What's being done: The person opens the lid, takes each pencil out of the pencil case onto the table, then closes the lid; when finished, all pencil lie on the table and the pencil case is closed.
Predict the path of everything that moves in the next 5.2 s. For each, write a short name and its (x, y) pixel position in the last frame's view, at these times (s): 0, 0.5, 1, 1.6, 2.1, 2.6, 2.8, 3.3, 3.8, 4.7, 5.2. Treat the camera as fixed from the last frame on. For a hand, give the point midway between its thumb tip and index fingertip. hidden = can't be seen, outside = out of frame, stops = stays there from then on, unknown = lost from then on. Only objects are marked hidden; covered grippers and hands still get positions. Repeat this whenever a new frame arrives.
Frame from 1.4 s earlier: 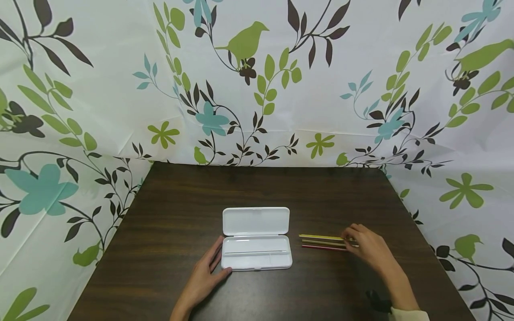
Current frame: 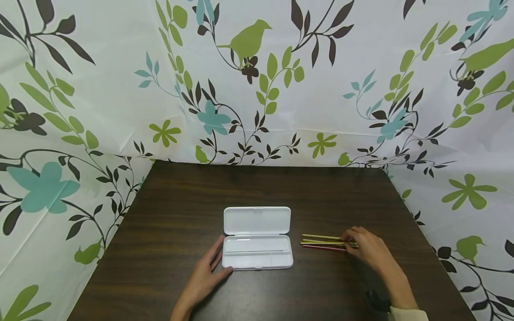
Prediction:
black pencil: hidden hidden hidden hidden hidden (256, 252) (255, 252) (256, 251) (257, 250) (280, 241) (297, 240)
right hand: (345, 248) (342, 245) (319, 237) (286, 245) (273, 256) (271, 257) (271, 257) (271, 257) (271, 254) (294, 245) (313, 245)

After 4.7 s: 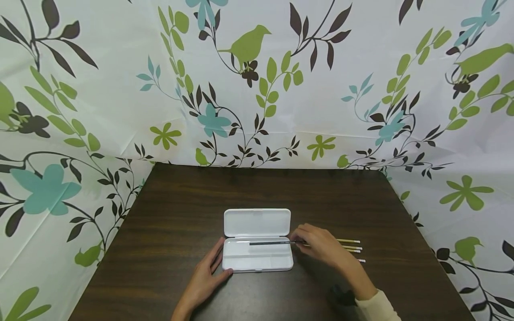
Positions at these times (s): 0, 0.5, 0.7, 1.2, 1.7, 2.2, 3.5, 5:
black pencil: (279, 243) (297, 241) (303, 241) (317, 240) (332, 241) (334, 241) (334, 249) (335, 243)
right hand: (294, 246) (313, 246) (318, 247) (333, 249) (348, 250) (350, 251) (350, 254) (280, 218)

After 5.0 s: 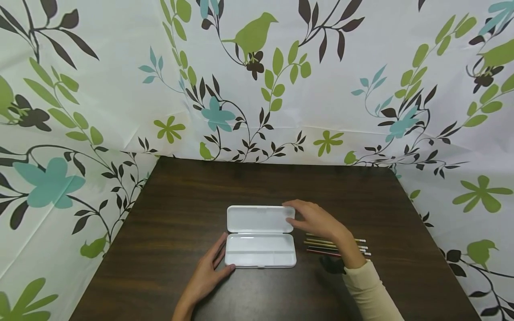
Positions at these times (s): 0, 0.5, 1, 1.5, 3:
white pencil case: (261, 239) (260, 244) (260, 249) stops
right hand: (284, 216) (283, 234) (281, 261) (281, 264) (281, 266)

